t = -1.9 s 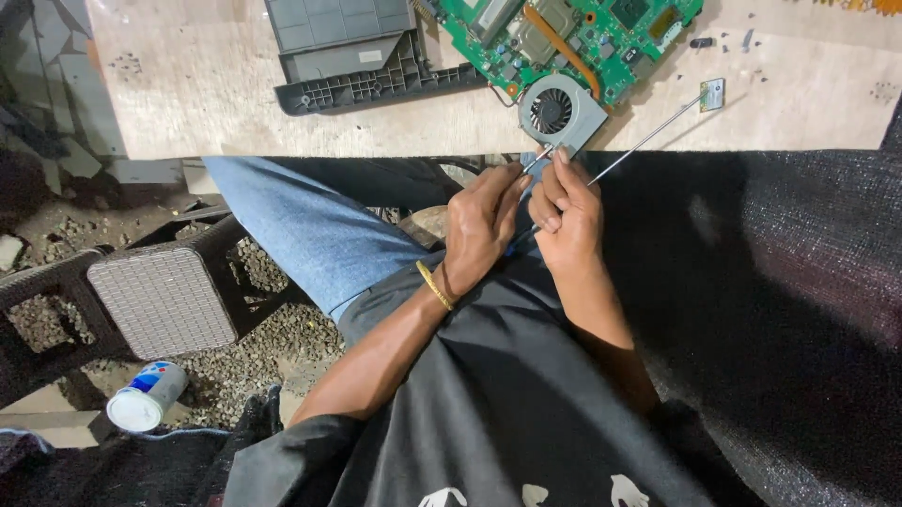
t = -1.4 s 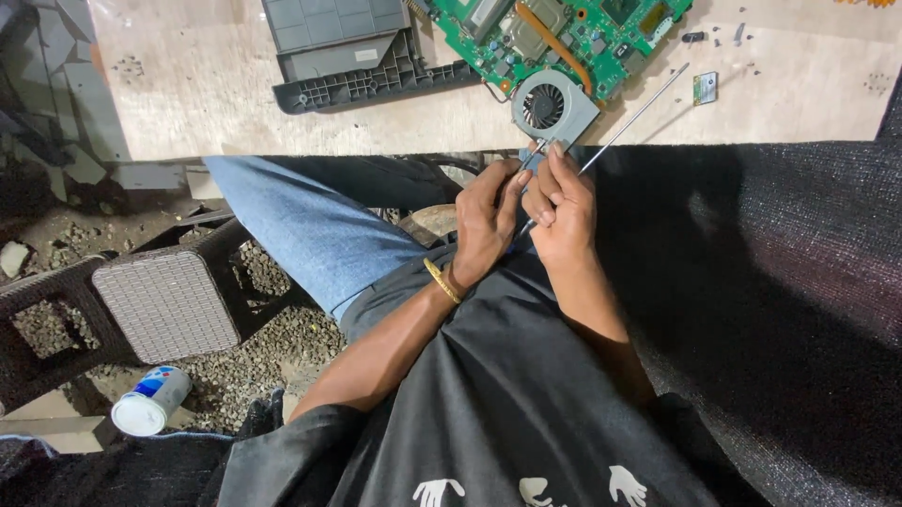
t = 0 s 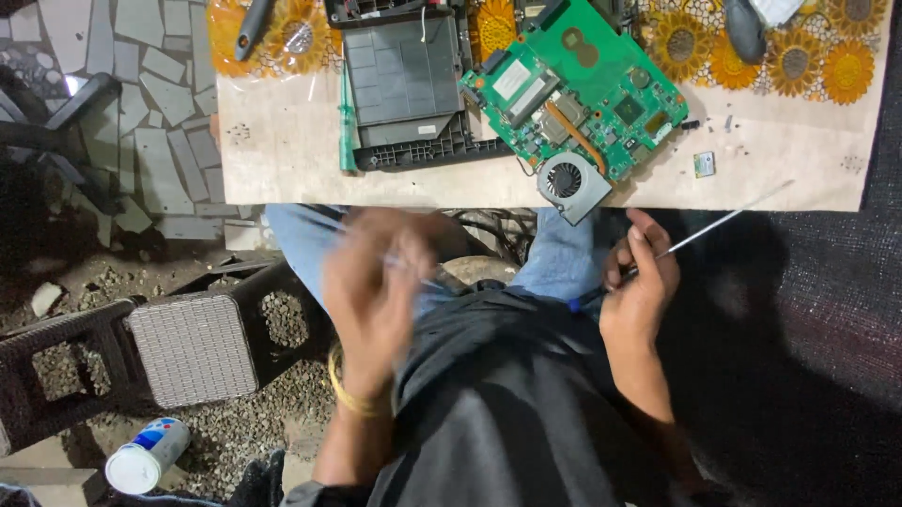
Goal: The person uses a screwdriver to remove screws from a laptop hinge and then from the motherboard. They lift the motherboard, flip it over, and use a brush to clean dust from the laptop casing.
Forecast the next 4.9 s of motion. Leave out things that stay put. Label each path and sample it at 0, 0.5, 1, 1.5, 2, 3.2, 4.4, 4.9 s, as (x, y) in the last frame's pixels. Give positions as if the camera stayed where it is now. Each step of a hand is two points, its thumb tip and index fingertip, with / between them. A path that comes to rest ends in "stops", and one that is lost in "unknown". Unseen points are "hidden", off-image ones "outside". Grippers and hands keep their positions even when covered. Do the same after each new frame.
green laptop motherboard with fan: (575, 99) (575, 99) (575, 99) (575, 99) (575, 99) (612, 120) (586, 199) (602, 218)
long screwdriver with black and blue handle: (674, 248) (649, 251) (672, 272) (677, 280) hidden (395, 131) stops
left hand: (414, 250)/(426, 260) outside (562, 415)/(604, 351) (540, 278)/(539, 260) (410, 264)/(417, 248) (408, 176)/(351, 134) (450, 235)/(443, 176) (442, 206)/(453, 200)
right hand: (634, 231)/(631, 215) (618, 232)/(604, 223) (633, 251)/(625, 242) (622, 264)/(605, 245) (515, 244)/(493, 212) (632, 231)/(661, 199) (587, 332)/(614, 260) (674, 269)/(773, 195)

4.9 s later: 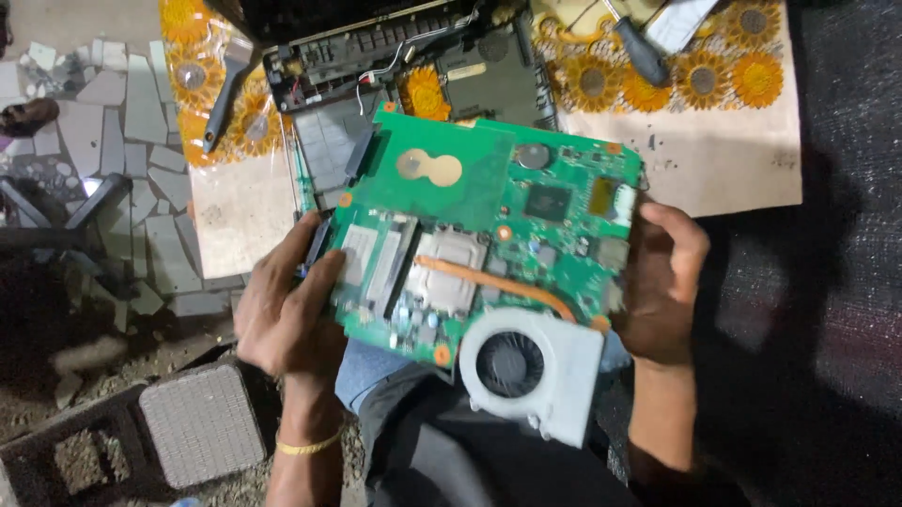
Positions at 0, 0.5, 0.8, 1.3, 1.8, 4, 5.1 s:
green laptop motherboard with fan: (479, 253) (477, 280) (481, 312) (475, 249) (487, 249) (504, 205) (523, 229)
left hand: (342, 263)/(354, 256) (380, 375)/(330, 348) (376, 359)/(370, 377) (376, 193)/(369, 209) (362, 201)/(389, 196) (361, 478)/(354, 487) (429, 305)/(421, 256)
right hand: (579, 288)/(648, 210) (644, 280)/(621, 182) (613, 261)/(588, 208) (583, 209)/(576, 229) (581, 195)/(558, 182) (606, 197)/(571, 161) (644, 199)/(607, 158)

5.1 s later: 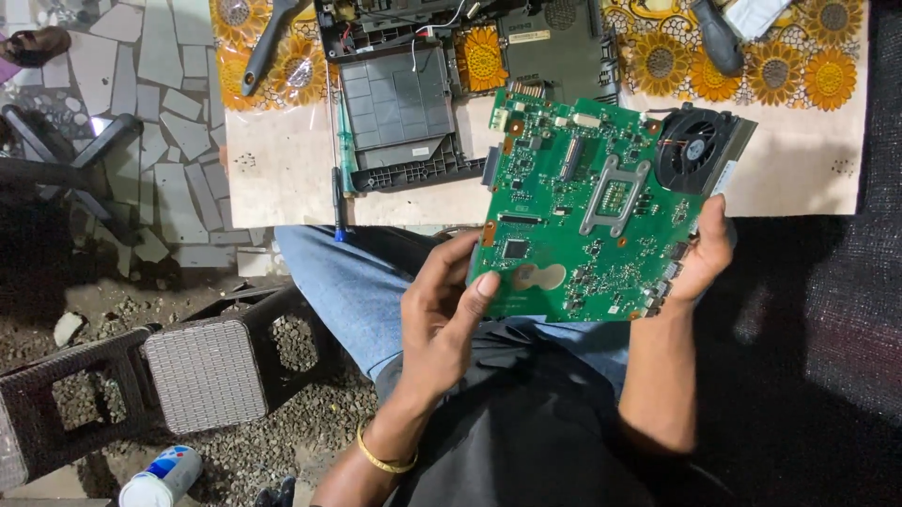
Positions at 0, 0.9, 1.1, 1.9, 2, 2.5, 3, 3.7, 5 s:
green laptop motherboard with fan: (599, 208) (614, 248) (638, 243) (591, 247) (582, 241) (562, 258) (601, 242) (636, 245) (669, 262)
black-handled paintbrush: (269, 37) (269, 37) (269, 37) (269, 37) (282, 36) (246, 52) (356, 110) (423, 78) (573, 33)
left hand: (493, 278)/(487, 225) (458, 267)/(454, 232) (347, 206)/(331, 197) (260, 96)/(253, 96) (257, 114)/(254, 102) (240, 93)/(222, 95) (323, 138)/(334, 140) (408, 129)/(402, 104) (560, 75)/(555, 47)
right hand: (729, 189)/(691, 142) (684, 211)/(678, 200) (712, 229)/(702, 214) (680, 230)/(669, 215) (674, 224)/(665, 211) (657, 235)/(660, 220) (697, 232)/(687, 211) (735, 241)/(717, 221) (775, 273)/(748, 249)

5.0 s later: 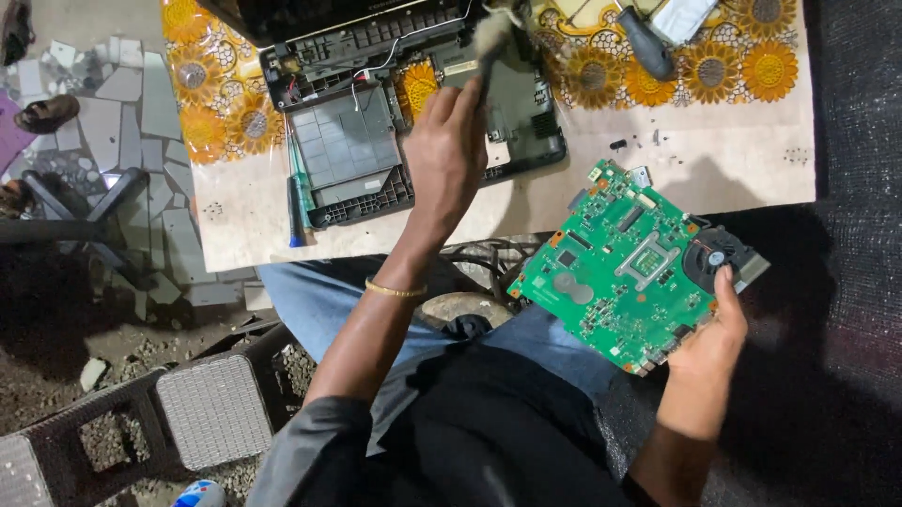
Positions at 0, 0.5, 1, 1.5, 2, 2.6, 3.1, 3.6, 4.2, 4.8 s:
green laptop motherboard with fan: (627, 268) (631, 267) (642, 257) (645, 259) (636, 255) (620, 252) (622, 254) (622, 252) (611, 241) (615, 244)
black-handled paintbrush: (483, 68) (480, 58) (498, 137) (443, 101) (406, 120) (323, 179) (316, 160) (355, 142) (326, 195) hidden
left hand: (483, 104)/(476, 79) (469, 87)/(467, 68) (485, 153)/(471, 169) (413, 136)/(410, 147) (387, 133)/(376, 148) (266, 189)/(270, 206) (271, 167)/(277, 187) (312, 149)/(317, 157) (301, 205)/(296, 218) (288, 195)/(283, 209)
right hand: (725, 270)/(703, 248) (724, 272)/(704, 252) (743, 265)/(724, 238) (740, 269)/(721, 241) (729, 263)/(709, 239) (713, 253)/(693, 228) (714, 257)/(696, 231) (716, 253)/(697, 228) (698, 239)/(682, 212) (700, 244)/(683, 219)

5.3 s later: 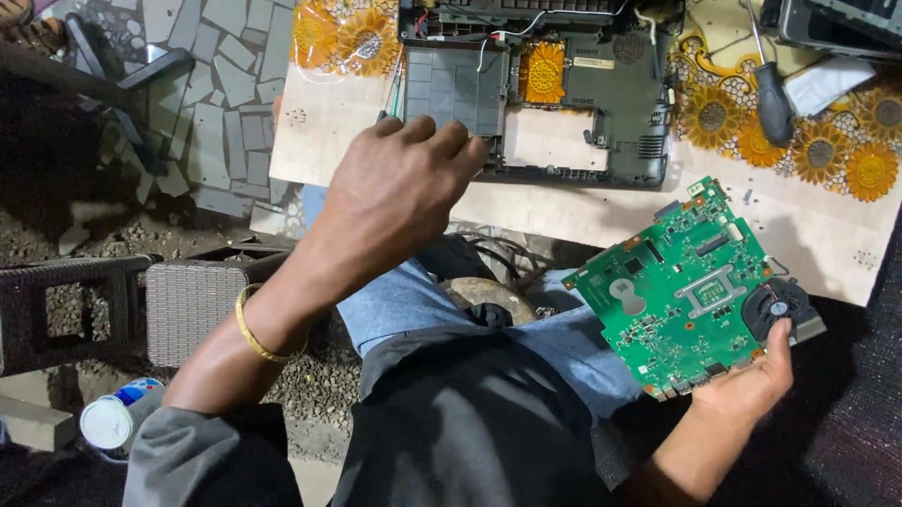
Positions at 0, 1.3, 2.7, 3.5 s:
green laptop motherboard with fan: (686, 292) (692, 296) (694, 299) (624, 242)
left hand: (449, 159)/(464, 150) (664, 130)/(641, 146) (661, 94)/(634, 95) (581, 311)/(594, 284)
right hand: (784, 324)/(769, 291) (780, 329)/(763, 300) (785, 336)/(768, 307) (733, 261)/(720, 240)

